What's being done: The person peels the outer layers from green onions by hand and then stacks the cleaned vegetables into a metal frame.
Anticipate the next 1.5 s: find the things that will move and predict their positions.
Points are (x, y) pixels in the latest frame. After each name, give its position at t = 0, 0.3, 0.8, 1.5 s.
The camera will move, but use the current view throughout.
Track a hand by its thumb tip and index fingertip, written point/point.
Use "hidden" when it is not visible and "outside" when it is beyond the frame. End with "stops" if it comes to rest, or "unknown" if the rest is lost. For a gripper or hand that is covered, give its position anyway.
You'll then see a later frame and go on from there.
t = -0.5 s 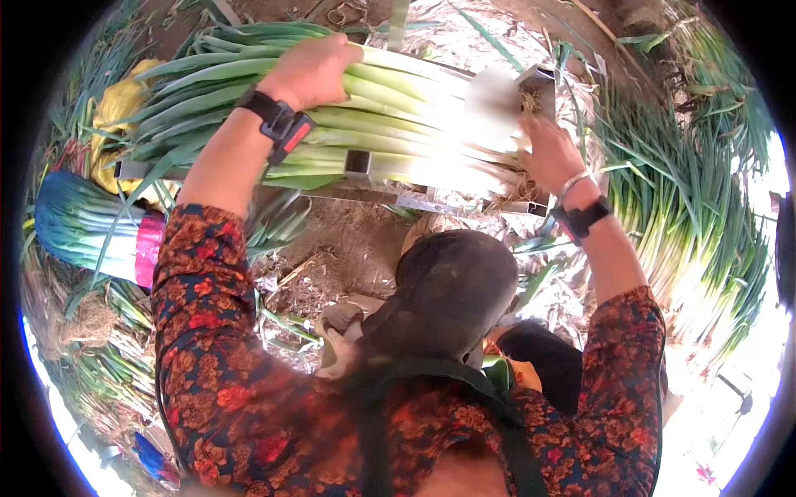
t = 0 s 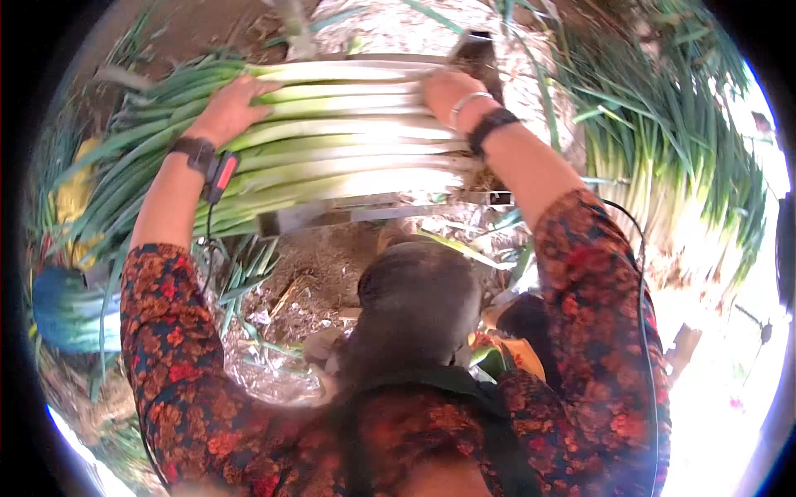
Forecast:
left hand: (267, 110)/(276, 83) (260, 108)/(271, 81) (620, 247)/(635, 227) (581, 264)/(580, 248)
right hand: (435, 97)/(437, 95) (444, 96)/(442, 90) (587, 224)/(584, 221) (627, 231)/(634, 234)

